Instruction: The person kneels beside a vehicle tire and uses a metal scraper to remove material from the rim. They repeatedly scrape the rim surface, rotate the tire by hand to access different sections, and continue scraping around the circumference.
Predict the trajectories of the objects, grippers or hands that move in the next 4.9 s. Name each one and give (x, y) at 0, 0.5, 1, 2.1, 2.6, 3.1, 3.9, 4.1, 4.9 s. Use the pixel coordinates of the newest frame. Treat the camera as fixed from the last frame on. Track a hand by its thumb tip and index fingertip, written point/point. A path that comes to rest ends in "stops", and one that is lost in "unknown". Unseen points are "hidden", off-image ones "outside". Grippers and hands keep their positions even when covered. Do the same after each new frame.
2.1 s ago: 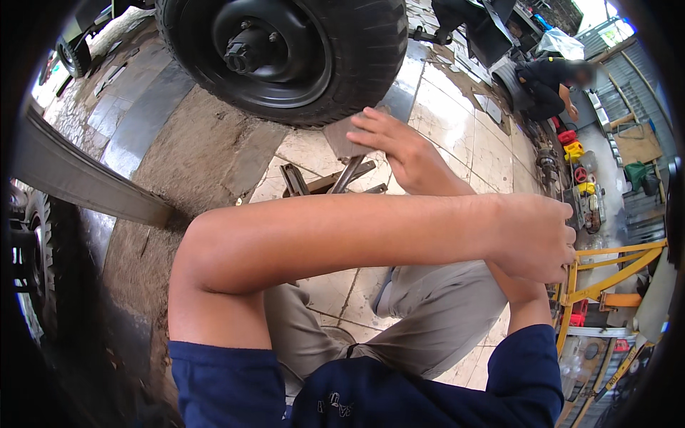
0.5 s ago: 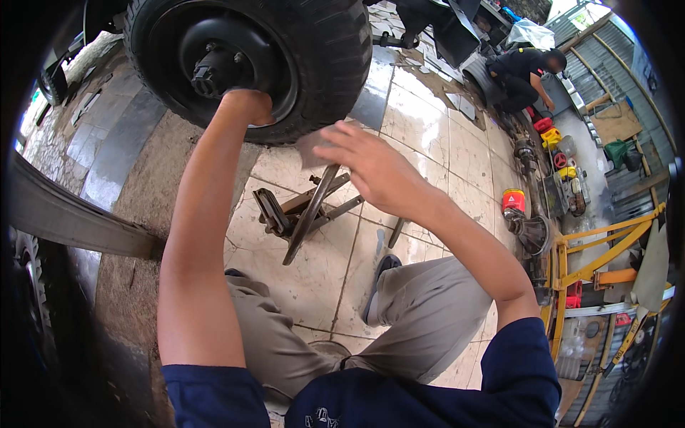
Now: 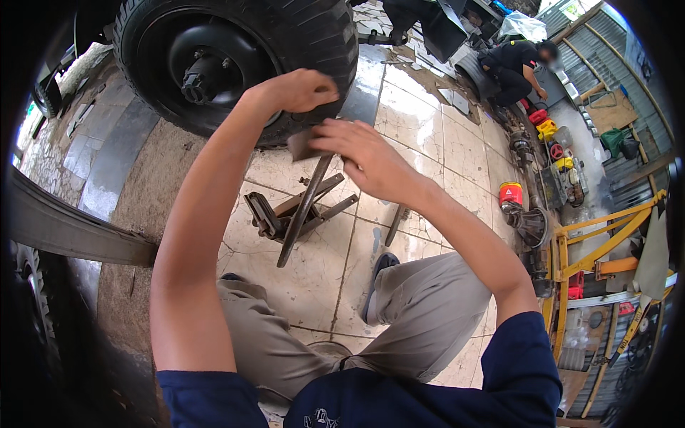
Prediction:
brown sandpaper sheet: (310, 142) (314, 157) (312, 142) (311, 146) (309, 146) (308, 146) (323, 123) (302, 148) (308, 143)
left hand: (332, 97)/(329, 92) (437, 110)/(434, 98) (398, 109)/(376, 126) outside/(490, 31) (510, 247)/(502, 229) (346, 250)/(345, 234) (462, 269)/(462, 251) (494, 232)/(509, 215) (496, 253)/(529, 227)
right hand: (347, 163)/(313, 145) (350, 165)/(308, 149) (351, 157)/(322, 140) (359, 158)/(321, 140) (350, 149)/(328, 130) (344, 157)/(314, 148) (349, 149)/(320, 134) (328, 161)/(296, 154) (353, 155)/(317, 143)

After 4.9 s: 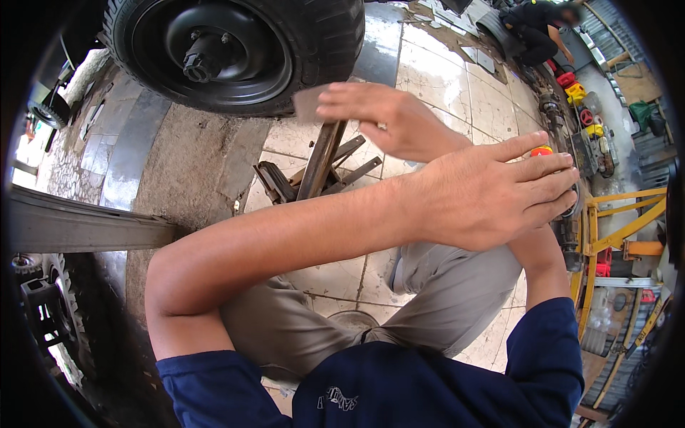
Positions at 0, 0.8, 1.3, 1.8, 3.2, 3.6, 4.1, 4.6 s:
brown sandpaper sheet: (315, 105) (330, 81) (316, 102) (320, 100) (327, 85) (315, 103) (321, 87) (311, 111)
left hand: (528, 225)/(564, 197) (492, 288)/(488, 258) (479, 284)/(449, 250) (492, 275)/(481, 253) (268, 130)/(264, 117) (274, 121)/(264, 113) (281, 113)/(266, 111) (278, 109)/(263, 110)
right hand: (366, 113)/(324, 103) (369, 104)/(329, 93) (361, 110)/(322, 109) (368, 110)/(325, 103) (364, 107)/(328, 90) (359, 116)/(321, 95) (367, 109)/(321, 90) (366, 116)/(314, 109)

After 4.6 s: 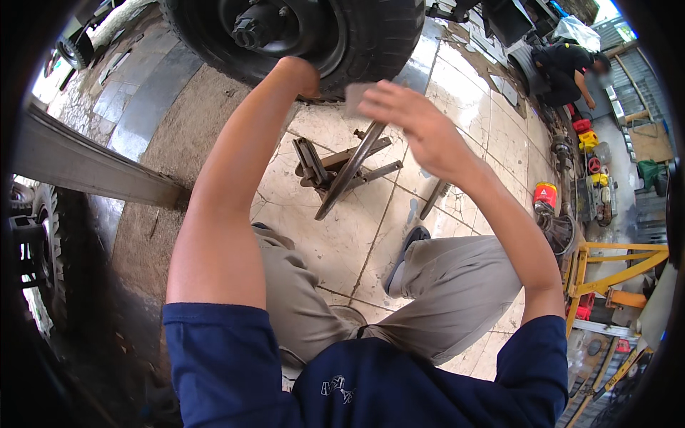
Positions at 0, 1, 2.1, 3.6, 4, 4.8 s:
brown sandpaper sheet: (364, 101) (383, 76) (388, 83) stops
left hand: (316, 93)/(300, 90) (312, 102)/(300, 94) (316, 104)/(307, 97) stops
right hand: (413, 119)/(369, 99) (414, 107)/(386, 78) (413, 108)/(385, 84) (408, 116)/(385, 87) (410, 111)/(386, 81) (415, 117)/(378, 86)

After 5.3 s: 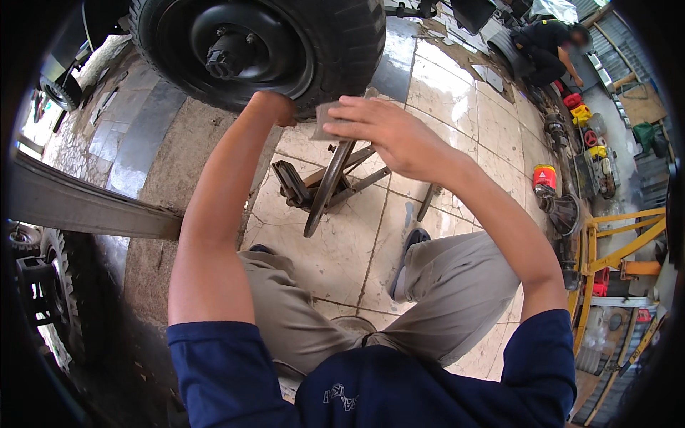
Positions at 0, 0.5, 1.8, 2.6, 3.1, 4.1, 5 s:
brown sandpaper sheet: (336, 121) (361, 92) (347, 98) (351, 85) (356, 87) (344, 105) (342, 117)
right hand: (379, 131)/(332, 115) (391, 128)/(347, 102) (385, 123)/(345, 98) (383, 111)/(350, 85) (380, 125)/(362, 85) (379, 133)/(350, 103) (368, 157)/(328, 129)

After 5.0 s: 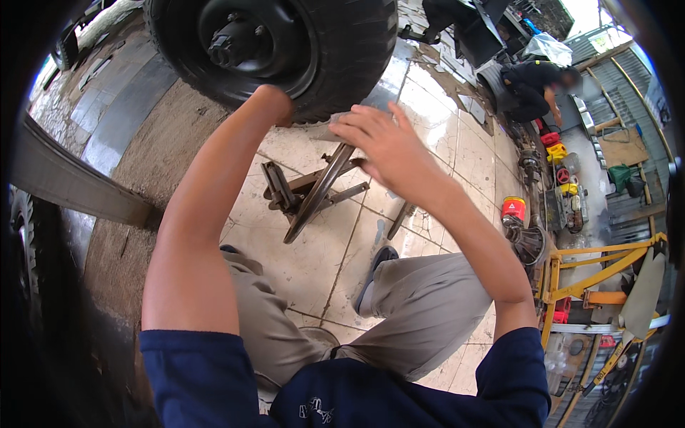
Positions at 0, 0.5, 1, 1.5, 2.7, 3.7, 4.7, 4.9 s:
brown sandpaper sheet: (342, 127) (338, 158) (345, 140) (330, 168) (327, 178) (334, 174) (329, 156) (348, 141)
right hand: (360, 171)/(328, 136) (346, 200)/(317, 168) (375, 171)/(335, 143) (366, 195)/(322, 173) (362, 193)/(321, 177) (374, 189)/(331, 170) (366, 174)/(325, 149) (388, 169)/(347, 143)

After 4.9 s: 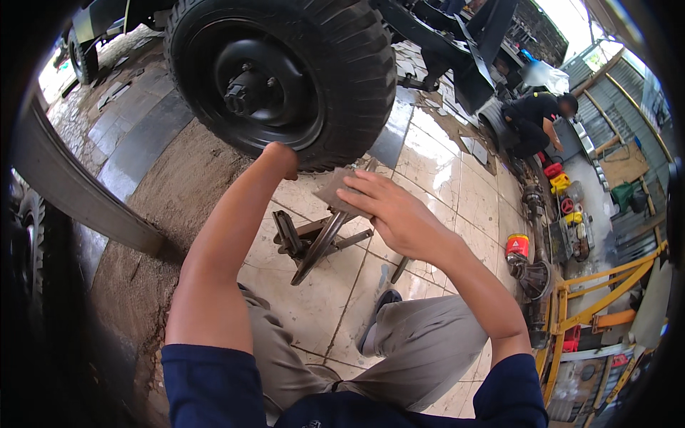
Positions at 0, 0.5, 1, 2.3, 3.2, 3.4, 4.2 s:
brown sandpaper sheet: (342, 192) (342, 201) (339, 191) (340, 179) (355, 169) (336, 200) (354, 173)
left hand: (295, 178)/(284, 171) (293, 174)/(285, 167) (282, 175)/(276, 167) (295, 178)/(287, 169) (295, 174)/(299, 158) (305, 158)/(312, 141) (318, 90)/(308, 86)
right hand: (380, 216)/(341, 194) (368, 218)/(332, 203) (369, 220)/(334, 193) (372, 202)/(336, 182) (383, 202)/(341, 184) (373, 215)/(330, 204) (386, 212)/(342, 183)

